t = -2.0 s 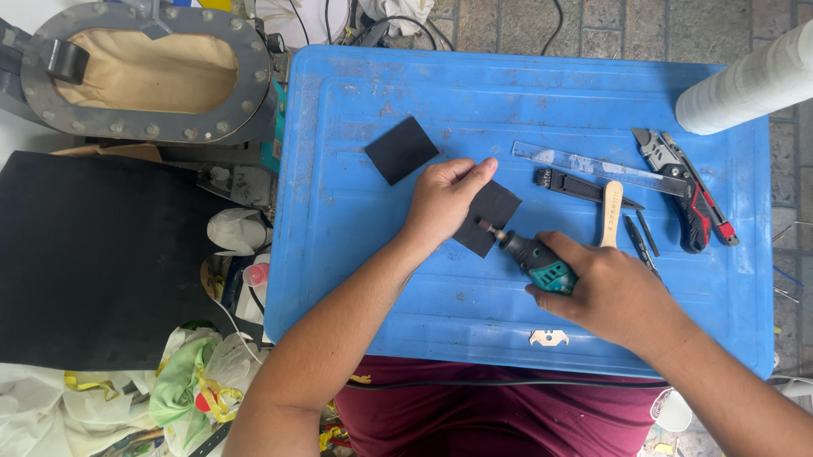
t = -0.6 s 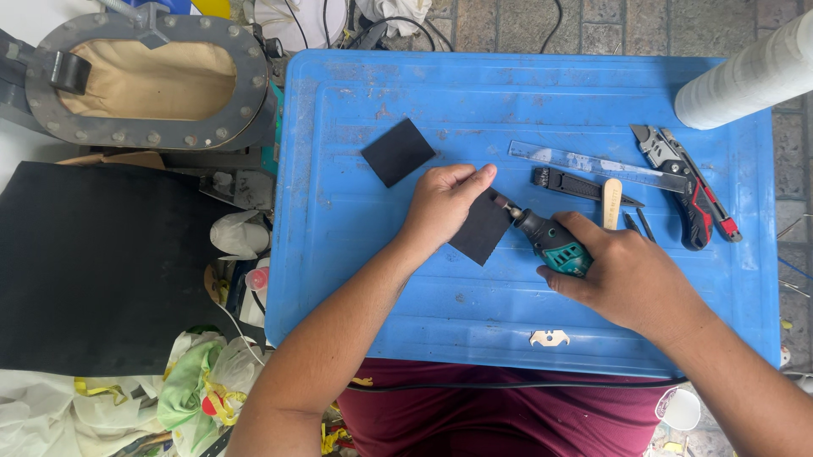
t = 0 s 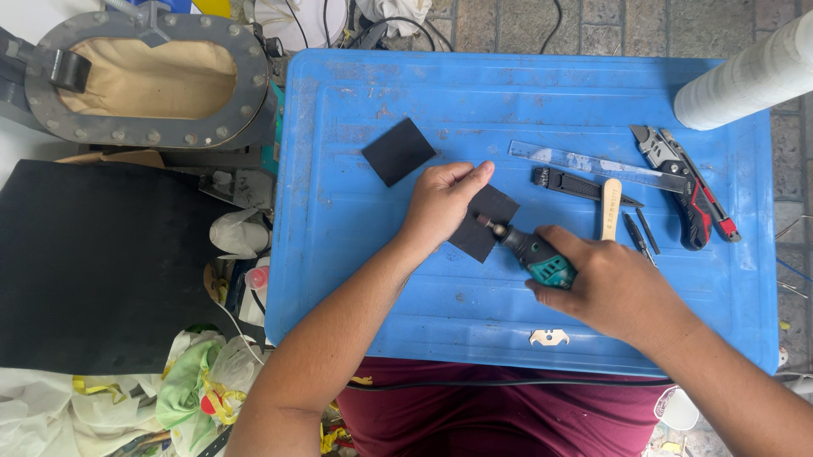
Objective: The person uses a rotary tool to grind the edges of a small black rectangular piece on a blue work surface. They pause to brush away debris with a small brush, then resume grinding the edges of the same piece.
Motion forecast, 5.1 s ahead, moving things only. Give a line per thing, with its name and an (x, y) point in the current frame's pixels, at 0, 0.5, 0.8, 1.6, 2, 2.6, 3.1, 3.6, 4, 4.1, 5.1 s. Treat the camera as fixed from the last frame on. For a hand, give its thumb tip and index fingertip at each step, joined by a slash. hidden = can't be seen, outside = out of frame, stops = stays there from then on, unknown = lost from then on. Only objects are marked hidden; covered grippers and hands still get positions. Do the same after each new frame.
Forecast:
teal rotary tool: (542, 260) (529, 298) (614, 267) (577, 176) (433, 153) (334, 129) (338, 128) (335, 147) stops
black rectangular piece: (484, 223) (484, 220) (485, 207) (473, 194) (483, 201) (487, 212) (487, 212) (484, 207) (488, 197) (493, 197) (510, 206)
wooden brush with orange bristles: (610, 213) (610, 213) (610, 213) (610, 213) (610, 213) (610, 213) (636, 260) (579, 192) (546, 172) (553, 158) (604, 254)
left hand: (489, 167)/(471, 204) (489, 166)/(472, 200) (490, 165)/(477, 154) (562, 269)/(534, 159) (427, 232)/(400, 155) (349, 185)/(302, 127) (373, 175)/(308, 105) (490, 233)/(451, 167) (497, 225)/(446, 156) (497, 226)/(446, 158) (474, 141)/(478, 117)
right hand: (529, 296)/(537, 236) (525, 330)/(523, 267) (579, 282)/(577, 240) (617, 161)/(567, 136) (506, 230)/(506, 181) (590, 225)/(612, 209) (593, 247)/(603, 218) (520, 189)/(531, 170) (505, 169)/(513, 150) (509, 165)/(518, 151) (514, 236)/(510, 223)

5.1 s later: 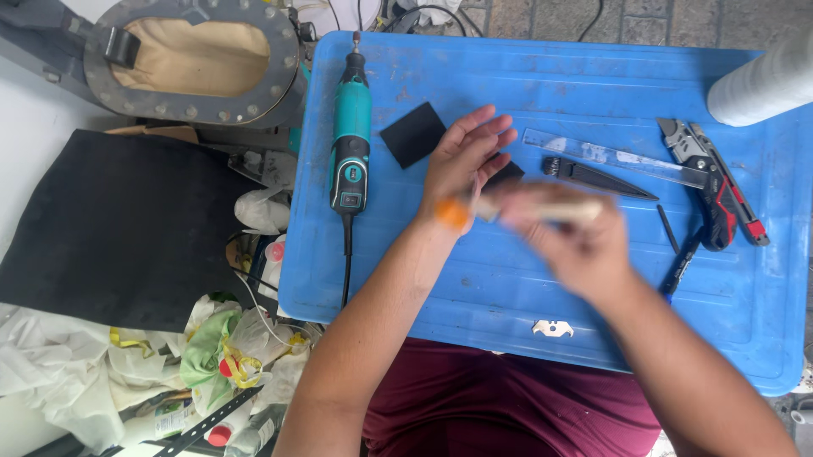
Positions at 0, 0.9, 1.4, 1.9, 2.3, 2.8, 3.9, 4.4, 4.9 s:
black rectangular piece: (503, 175) (503, 175) (503, 175) (503, 175) (503, 175) (503, 175) (478, 169) (480, 156) (480, 152)
wooden brush with orange bristles: (521, 209) (404, 299) (452, 285) (490, 222) (491, 185) (612, 101) (500, 305) (516, 291) (440, 324)
left hand: (486, 133)/(493, 110) (467, 72)/(476, 61) (432, 60)/(469, 48) (423, 55)/(468, 36) (464, 72)/(502, 51) (482, 161)/(501, 96) (489, 205)/(481, 99) (499, 191)/(472, 88) (497, 189)/(467, 85)
right hand: (509, 223)/(504, 209) (414, 326)/(397, 306) (462, 304)/(452, 293) (478, 252)/(470, 237) (490, 197)/(491, 190) (589, 108)/(591, 108) (504, 327)/(494, 311) (502, 309)/(495, 289) (450, 343)/(432, 326)

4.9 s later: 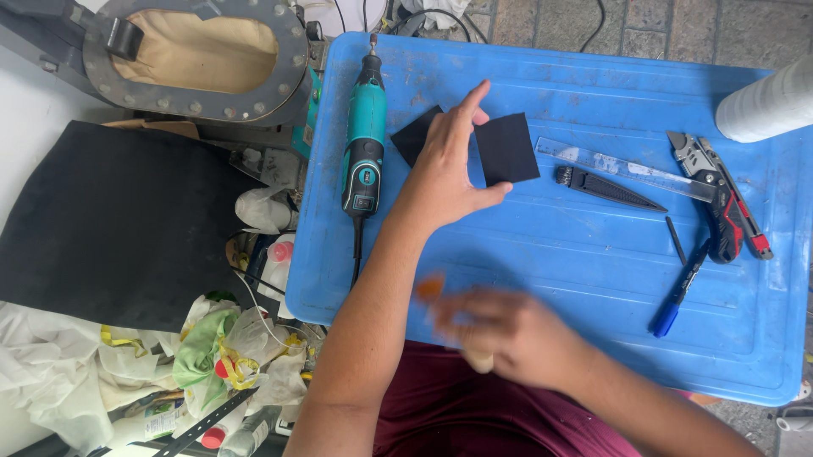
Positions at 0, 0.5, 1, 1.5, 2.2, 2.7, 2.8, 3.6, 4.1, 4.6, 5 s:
black rectangular piece: (506, 150) (505, 180) (506, 199) (506, 201) (505, 202) (507, 204) (508, 203) (504, 198) (485, 154) (521, 201) (521, 201)
black rectangular piece: (413, 135) (413, 135) (413, 135) (413, 135) (413, 135) (413, 135) (413, 135) (449, 125) (445, 133) (442, 140) (442, 140)
wooden brush with orange bristles: (455, 324) (568, 334) (557, 154) (532, 181) (533, 181) (532, 166) (551, 147) (581, 165) (564, 167) (637, 127) (681, 147)
left hand: (508, 190)/(484, 83) (494, 220)/(511, 118) (486, 240)/(513, 141) (485, 242)/(508, 132) (485, 241)/(499, 123) (483, 243)/(499, 124) (482, 242)/(497, 123) (454, 159)/(435, 81) (503, 181)/(479, 99) (493, 249)/(523, 152) (519, 239)/(542, 164)
right hand: (464, 343)/(446, 326) (558, 341)/(553, 328) (548, 172)/(546, 160) (542, 169)/(537, 156) (534, 172)/(531, 161) (531, 160)/(526, 147) (542, 155)/(539, 142) (571, 163)/(565, 162) (564, 159)/(559, 142) (657, 106)/(647, 105) (697, 136)/(681, 131)

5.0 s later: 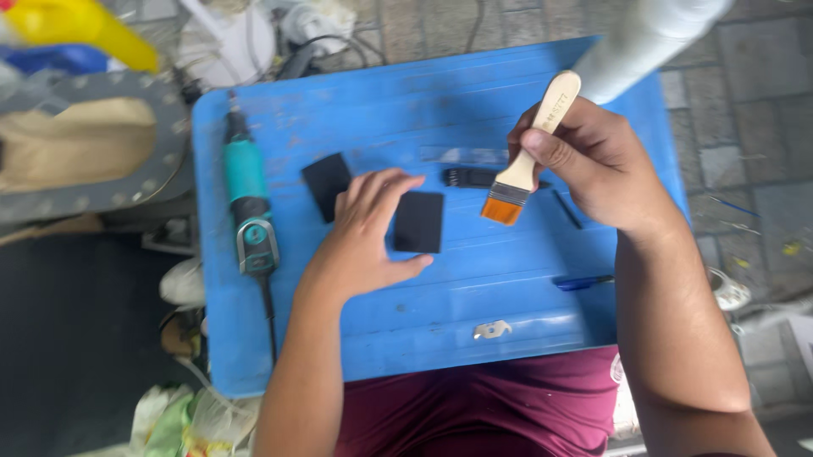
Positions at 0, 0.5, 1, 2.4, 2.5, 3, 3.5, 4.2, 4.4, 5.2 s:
black rectangular piece: (418, 222) (418, 222) (418, 222) (419, 228) (419, 225) (418, 230) (413, 226) (410, 207) stops
black rectangular piece: (328, 184) (328, 184) (328, 184) (328, 184) (328, 184) (328, 184) (328, 184) (342, 184) (376, 194) (429, 232)
wooden brush with orange bristles: (533, 147) (733, 151) (656, 149) (416, 194) (429, 170) (430, 199) (463, 158) (471, 157) (468, 156) (467, 197)
marker pen with blue cap: (588, 282) (643, 278) (498, 117) (424, 125) stops
left hand: (425, 260)/(423, 186) (588, 294)/(583, 279) (460, 124)/(457, 107) (407, 272)/(400, 161) (406, 269)/(400, 161) (407, 271)/(394, 157) (405, 271)/(395, 159) (365, 214)/(322, 134) (390, 230)/(356, 135) (433, 271)/(432, 160)
right hand: (542, 135)/(531, 132) (779, 135)/(749, 137) (694, 132)/(659, 143) (415, 193)/(414, 177) (419, 180)/(422, 167) (426, 187)/(425, 173) (447, 179)/(446, 170) (469, 153)/(481, 132) (475, 156)/(484, 127) (466, 191)/(471, 172)

